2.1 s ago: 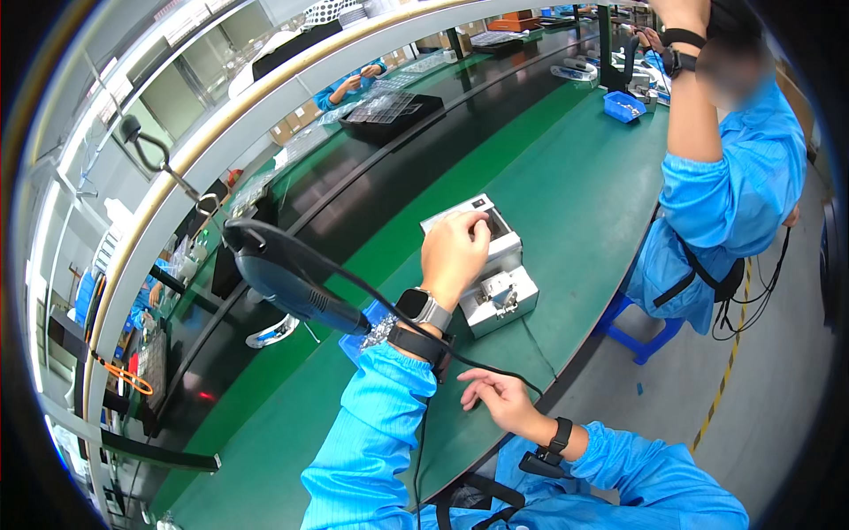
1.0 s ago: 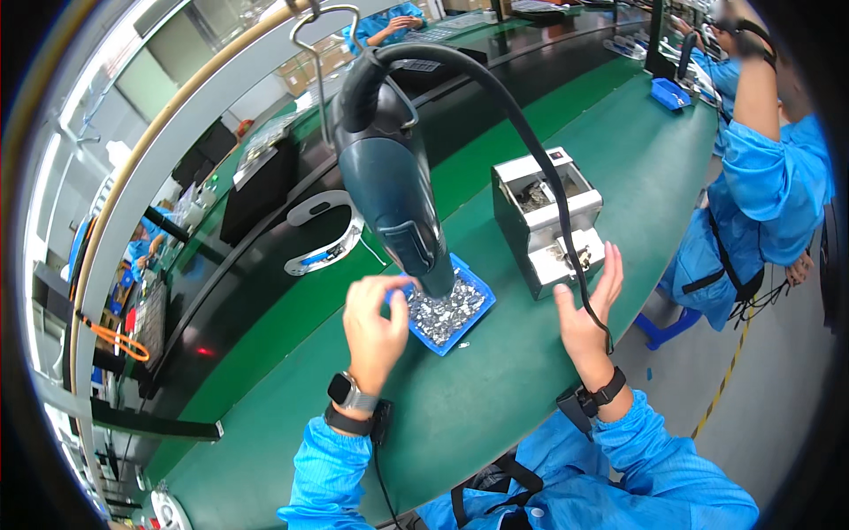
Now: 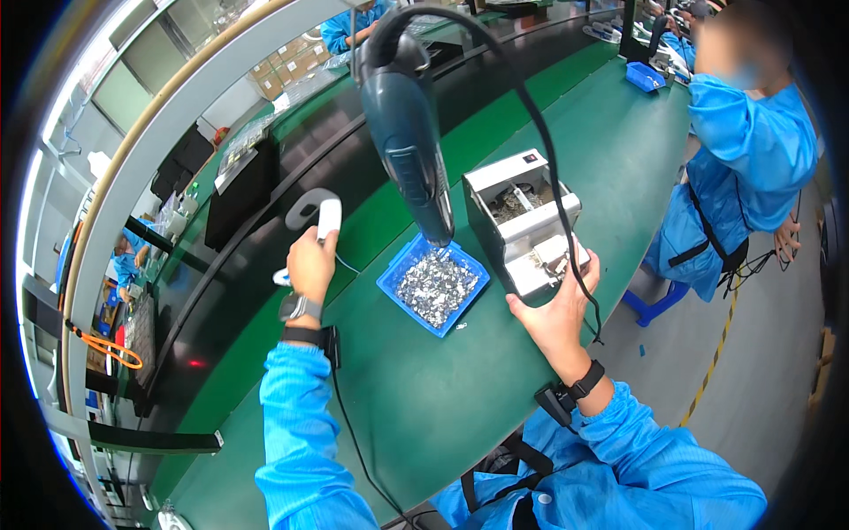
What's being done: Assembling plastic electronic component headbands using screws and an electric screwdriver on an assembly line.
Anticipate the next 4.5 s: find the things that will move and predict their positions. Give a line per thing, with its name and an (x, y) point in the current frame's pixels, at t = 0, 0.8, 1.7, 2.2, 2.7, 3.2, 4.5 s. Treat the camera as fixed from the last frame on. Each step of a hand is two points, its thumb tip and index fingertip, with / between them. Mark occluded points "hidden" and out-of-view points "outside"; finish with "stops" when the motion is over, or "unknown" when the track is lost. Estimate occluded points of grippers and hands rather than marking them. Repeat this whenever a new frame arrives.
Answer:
white curved plastic headband: (329, 217) (281, 442) (265, 471) (248, 509) (253, 507) (255, 507) (361, 404)
dark teal electric screwdriver: (405, 143) (405, 143) (405, 143) (405, 143) (405, 143) (405, 143) (604, 211)
left hand: (336, 231)/(322, 240) (301, 481)/(318, 461) (333, 465)/(341, 439) (363, 449)/(356, 417) (350, 449)/(353, 414) (367, 448)/(364, 419) (361, 417)/(362, 382)
right hand: (516, 298)/(576, 240) (463, 323)/(457, 317) (466, 342)/(474, 337) (361, 452)/(358, 447) (370, 455)/(365, 449) (393, 455)/(381, 448) (578, 226)/(567, 172)

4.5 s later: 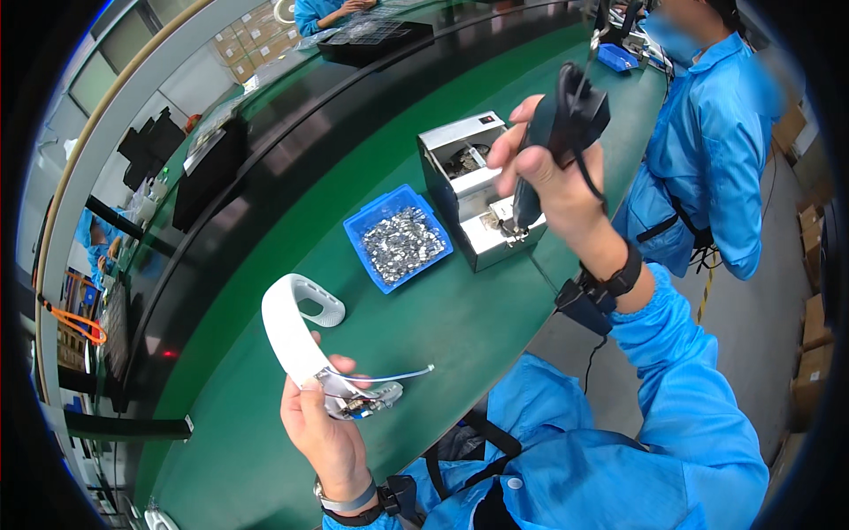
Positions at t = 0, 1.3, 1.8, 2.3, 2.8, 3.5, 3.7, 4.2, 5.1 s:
white curved plastic headband: (291, 334) (301, 336) (292, 356) (341, 394) (348, 404) (309, 337) (312, 329) (318, 318) (314, 331)
dark teal electric screwdriver: (553, 146) (419, 153) (166, 340) (188, 332) (184, 347) (558, 155) (562, 167) (564, 174) (349, 231)
left hand: (309, 372)/(313, 337) (348, 354)/(363, 335) (343, 356)/(355, 328) (349, 355)/(357, 328) (345, 357)/(358, 332) (348, 362)/(362, 341) (339, 366)/(358, 338) (336, 369)/(359, 344) (382, 363)/(381, 340)
right hand: (523, 154)/(515, 112) (531, 41)/(350, 86) (78, 212)/(136, 302) (136, 471)/(156, 284) (118, 446)/(154, 320) (655, 149)/(510, 111) (629, 168)/(526, 132) (641, 194)/(532, 139) (747, 76)/(209, 58)

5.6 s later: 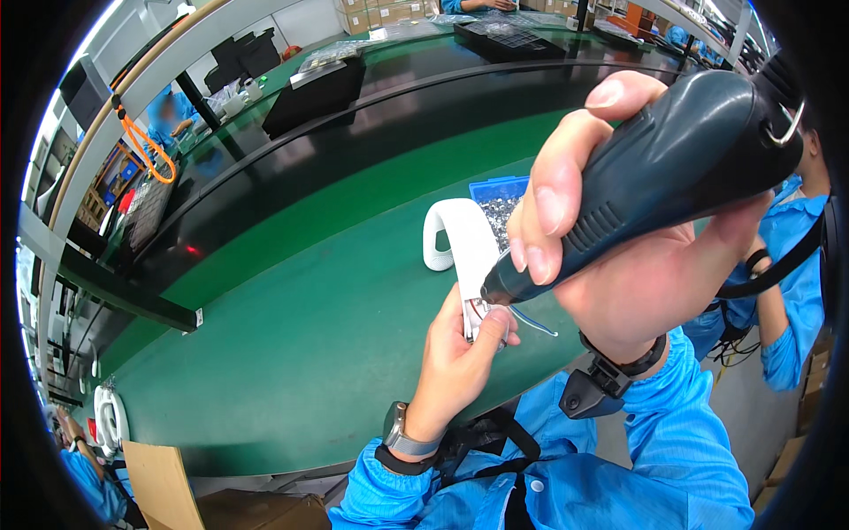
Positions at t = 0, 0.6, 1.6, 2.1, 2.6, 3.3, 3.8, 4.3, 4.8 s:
white curved plastic headband: (472, 246) (478, 243) (434, 142) (435, 152) stops
dark teal electric screwdriver: (650, 172) (642, 171) (589, 106) stops
left hand: (504, 308)/(501, 289) (522, 311)/(511, 283) (400, 204)/(392, 175) (386, 216)/(386, 185) (385, 265)/(391, 254) (400, 271)/(406, 272) (390, 263)/(397, 255) (375, 266)/(378, 256) (382, 267)/(388, 262)
right hand: (792, 176)/(584, 37) (777, 189)/(541, 105) (472, 331)/(459, 318) (465, 336)/(455, 335) (413, 225)/(403, 233) (398, 247)/(394, 258) (403, 255)/(393, 253) (403, 249)/(398, 237) (398, 250)/(397, 248)

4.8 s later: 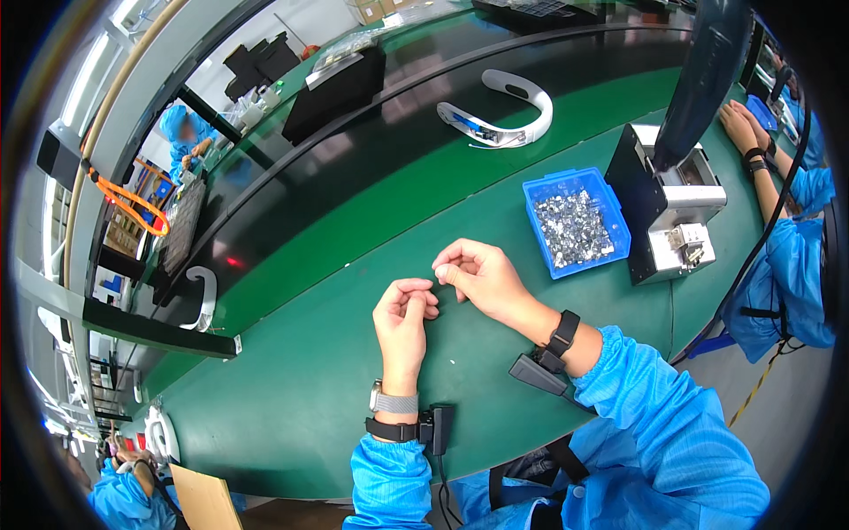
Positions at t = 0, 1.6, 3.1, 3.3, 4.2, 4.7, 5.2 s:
right hand: (438, 270)/(437, 268) (435, 291)/(438, 287) (440, 275)/(442, 273) (454, 257)/(447, 226) (440, 277)/(447, 283) (444, 282)/(441, 283) (445, 280)/(440, 284)

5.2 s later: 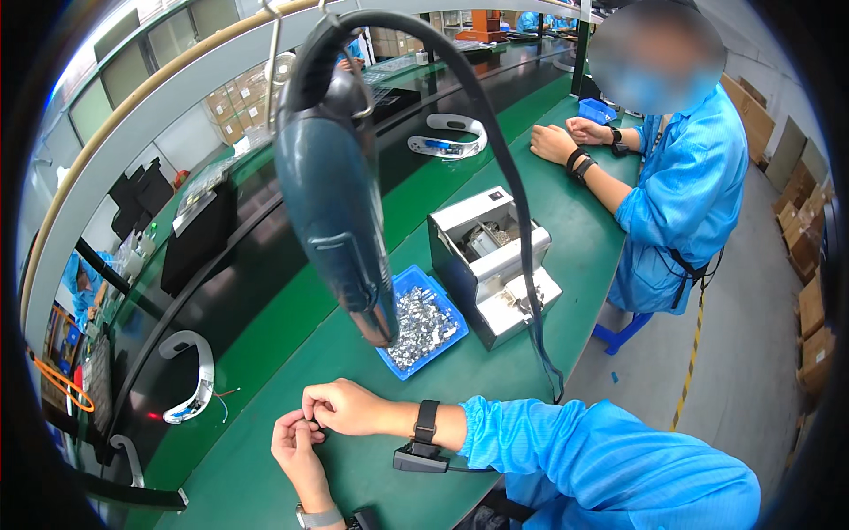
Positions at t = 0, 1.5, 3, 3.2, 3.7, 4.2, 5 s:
white curved plastic headband: (133, 458) (133, 458) (133, 458) (133, 458) (167, 401) (168, 402) outside
left hand: (302, 421)/(304, 414) (279, 406)/(284, 393) (307, 411)/(313, 399) (229, 420)/(227, 410) (179, 432)/(167, 430) (197, 429)/(198, 427) (402, 493)/(362, 456)
right hand: (318, 408)/(315, 413) (310, 357)/(307, 379) (394, 313)/(399, 312) (390, 311)/(393, 311) (401, 300)/(394, 298) (391, 299)/(384, 293) (417, 436)/(412, 434)

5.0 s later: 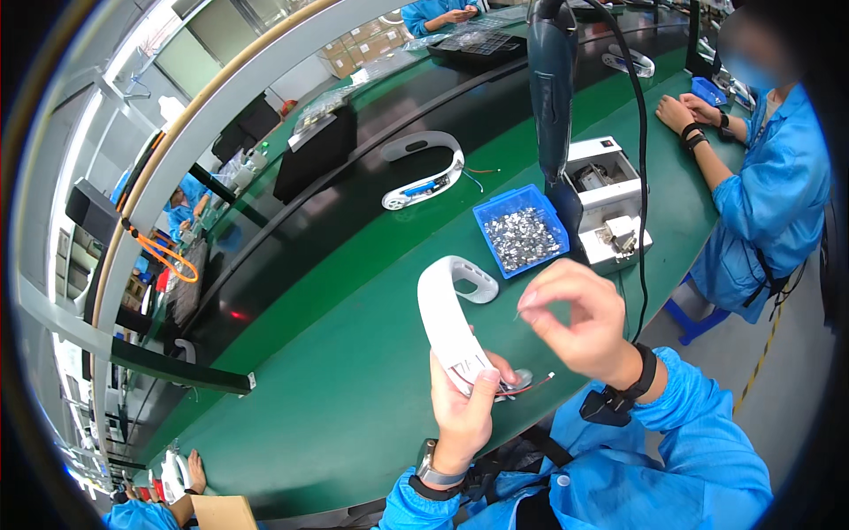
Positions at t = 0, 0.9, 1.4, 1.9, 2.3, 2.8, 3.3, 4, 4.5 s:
white curved plastic headband: (444, 318) (410, 317) (395, 321) (419, 336) (457, 308) (483, 276) (493, 271) (501, 269) (445, 325)
dark teal electric screwdriver: (552, 93) (552, 93) (552, 93) (537, 96) (630, 139) (669, 183) (666, 191) (667, 187) (619, 156)
left hand: (494, 365)/(468, 328) (466, 371)/(462, 334) (450, 374)/(460, 340) (448, 368)/(473, 349) (430, 363)/(458, 354) (435, 344)/(464, 335) (447, 339)/(473, 328) (451, 336)/(479, 324) (467, 334)/(494, 318)
right hand: (525, 308)/(525, 299) (492, 382)/(476, 378) (473, 375)/(459, 374) (534, 112)/(512, 79) (603, 108)/(583, 92) (631, 176)/(640, 148) (625, 188)/(638, 162) (625, 184)/(637, 158) (684, 108)/(555, 98)

